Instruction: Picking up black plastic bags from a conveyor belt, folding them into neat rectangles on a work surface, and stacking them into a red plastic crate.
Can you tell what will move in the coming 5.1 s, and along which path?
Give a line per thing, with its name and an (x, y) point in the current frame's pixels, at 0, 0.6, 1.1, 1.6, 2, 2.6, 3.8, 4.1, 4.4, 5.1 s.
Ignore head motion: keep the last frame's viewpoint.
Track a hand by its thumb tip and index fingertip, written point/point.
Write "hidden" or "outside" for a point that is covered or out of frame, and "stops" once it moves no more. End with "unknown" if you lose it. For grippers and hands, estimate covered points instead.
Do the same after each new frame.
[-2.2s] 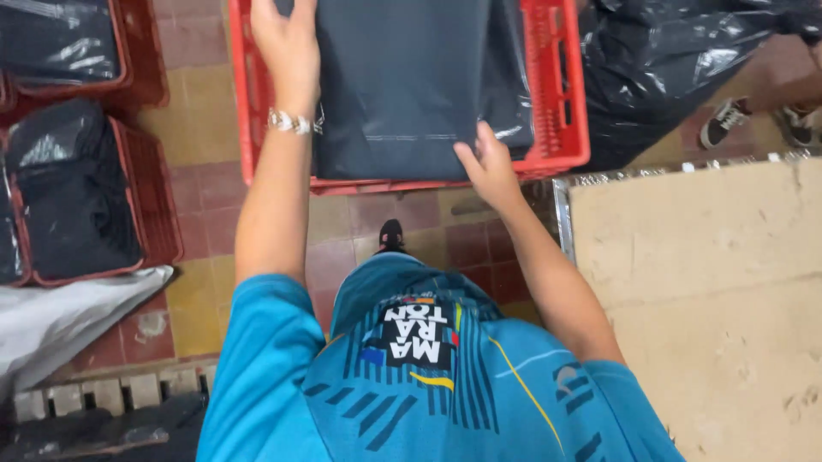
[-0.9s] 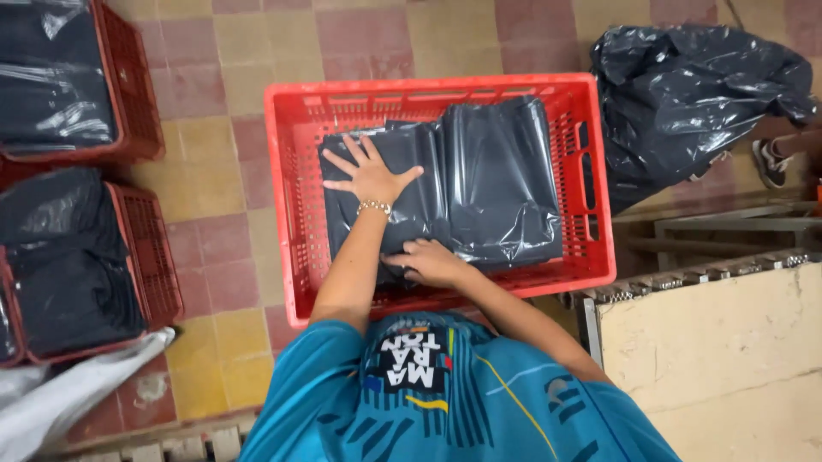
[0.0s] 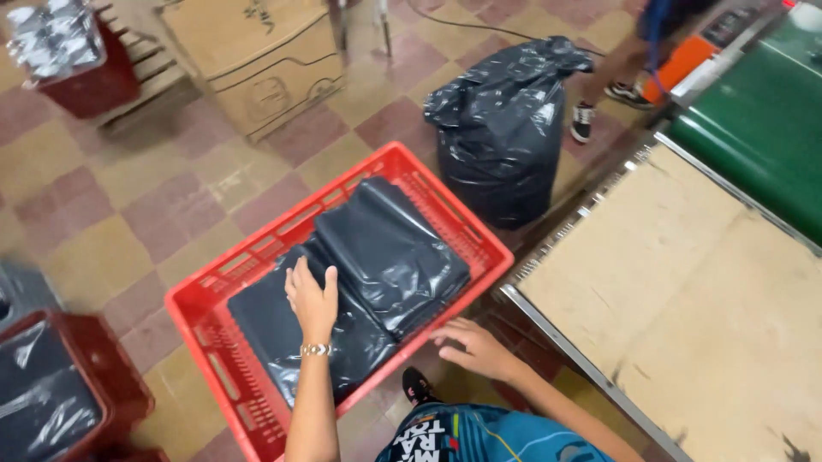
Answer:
left hand: (332, 272)/(304, 261) (664, 451)/(652, 415) (736, 368)/(728, 339) (715, 345)/(712, 314) (715, 344)/(711, 318) (713, 343)/(711, 319) stops
right hand: (439, 352)/(426, 340) (714, 442)/(699, 426) outside outside outside outside outside outside outside outside

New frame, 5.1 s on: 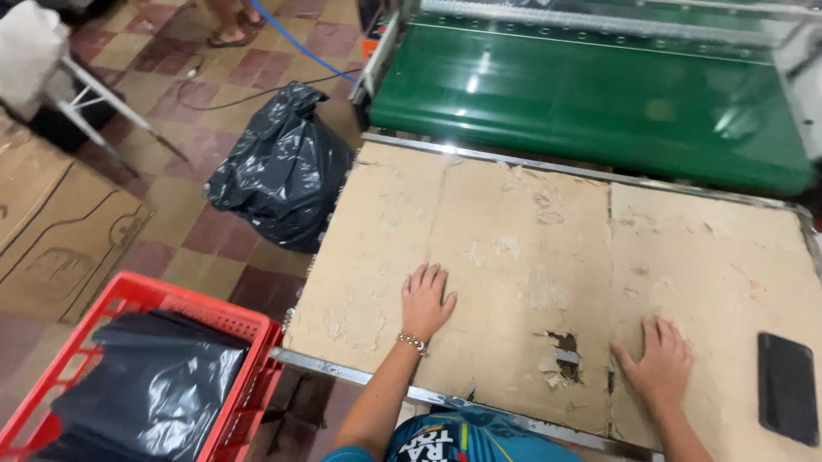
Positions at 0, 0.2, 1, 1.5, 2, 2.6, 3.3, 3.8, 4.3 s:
black plastic bag: outside outside outside (530, 103) (565, 201) (551, 363) (516, 237) (509, 245) (502, 266)
left hand: (454, 295)/(446, 274) (465, 274)/(454, 264) (510, 156)/(519, 165) (488, 162)/(480, 180) (497, 290)/(488, 292) (145, 428)/(143, 426) (377, 296)/(346, 293) (337, 314)/(330, 320) (491, 268)/(483, 236)
right hand: (612, 342)/(646, 317) (612, 342)/(647, 317) (607, 337)/(644, 312) (617, 338)/(649, 314) (630, 336)/(689, 316) outside (651, 353)/(668, 356) (662, 380)/(671, 395) (519, 350)/(523, 318)

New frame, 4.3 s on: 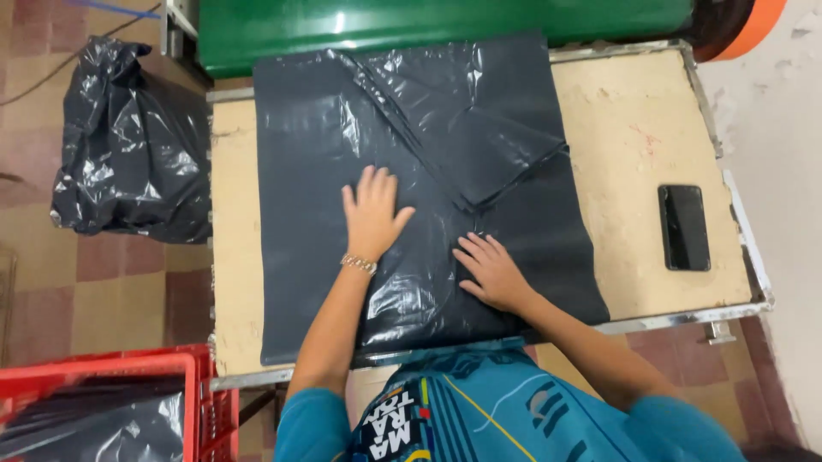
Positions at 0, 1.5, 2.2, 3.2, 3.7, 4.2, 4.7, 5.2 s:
black plastic bag: (421, 199) (422, 191) (424, 222) (427, 203) (432, 246) stops
left hand: (409, 211)/(389, 180) (324, 160)/(309, 128) (328, 148)/(314, 122) (236, 140)/(234, 145) (269, 304)/(266, 301) (366, 291)/(349, 273) (317, 286)/(277, 266) (399, 243)/(372, 201)
right hand: (460, 280)/(455, 247) (550, 89)/(550, 82) (485, 133)/(487, 109) (593, 96)/(598, 97) (590, 259)/(587, 268) (471, 278)/(475, 261) (505, 266)/(529, 229) (447, 224)/(461, 185)

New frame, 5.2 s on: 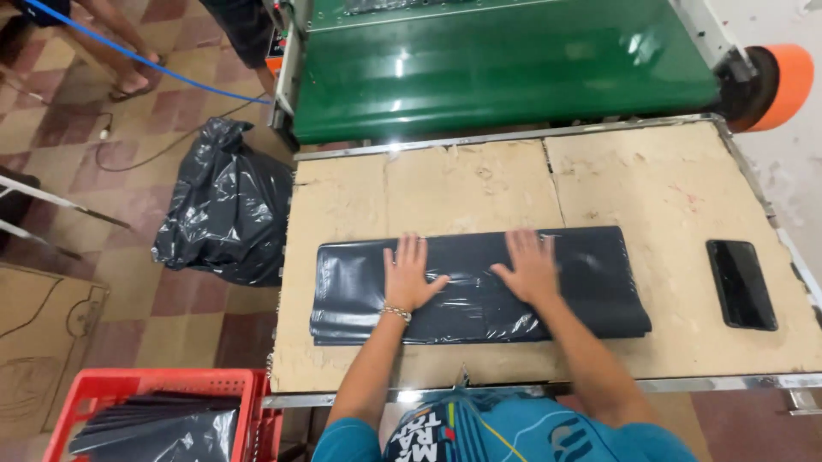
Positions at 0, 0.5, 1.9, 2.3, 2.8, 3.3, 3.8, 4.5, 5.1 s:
black plastic bag: (475, 286) (474, 283) (544, 302) (535, 300) (520, 323) (268, 426) outside outside outside
left hand: (448, 281)/(425, 242) (380, 350)/(382, 317) (487, 282)/(471, 283) (536, 240)/(524, 220) (510, 330)/(485, 307) outside outside (109, 432)/outside (127, 415)/(87, 458)
right hand: (493, 268)/(506, 233) (461, 334)/(473, 286) (581, 351)/(566, 359) (609, 307)/(634, 295) (556, 283)/(557, 260) (359, 422)/(341, 387) (204, 423)/(195, 413) outside outside/(174, 452)

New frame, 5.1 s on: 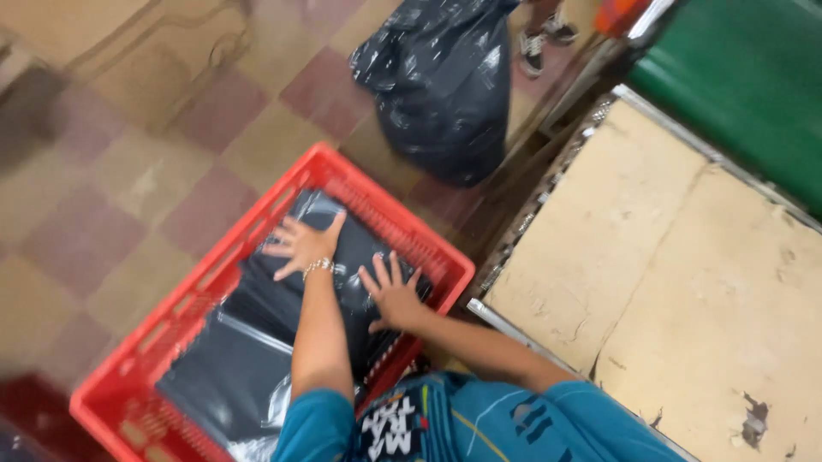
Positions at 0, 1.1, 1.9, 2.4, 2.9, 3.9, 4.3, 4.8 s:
black plastic bag: (337, 267) (440, 276) stops
left hand: (344, 212)/(287, 220) (601, 301)/(583, 268) (724, 341)/(717, 318) (728, 341)/(718, 319) (723, 339)/(711, 320) (722, 341)/(709, 328) stops
right hand: (373, 332)/(362, 271) (716, 395)/(724, 378) outside outside outside outside outside outside

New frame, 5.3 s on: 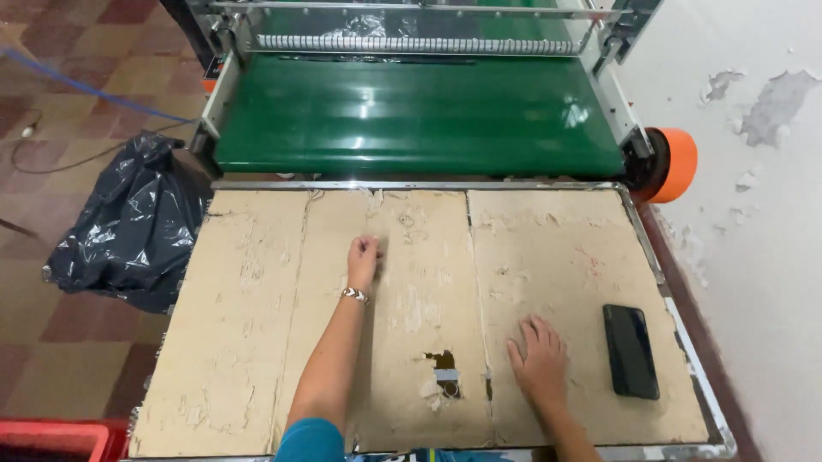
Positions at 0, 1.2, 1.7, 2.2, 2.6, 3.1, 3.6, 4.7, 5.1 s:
black plastic bag: (366, 33) (378, 132) (361, 260) (400, 338) (408, 234) (395, 247) (411, 289) (403, 262) (410, 263)
left hand: (376, 239)/(373, 246) (329, 209)/(333, 211) (161, 408)/(149, 392) unknown
right hand: (511, 343)/(522, 323) (504, 329)/(521, 309) (510, 280)/(531, 265) (633, 449)/(633, 451) (539, 254)/(546, 253) (540, 339)/(560, 326) (569, 410)/(580, 384) (508, 191)/(531, 182) (534, 210)/(539, 202)

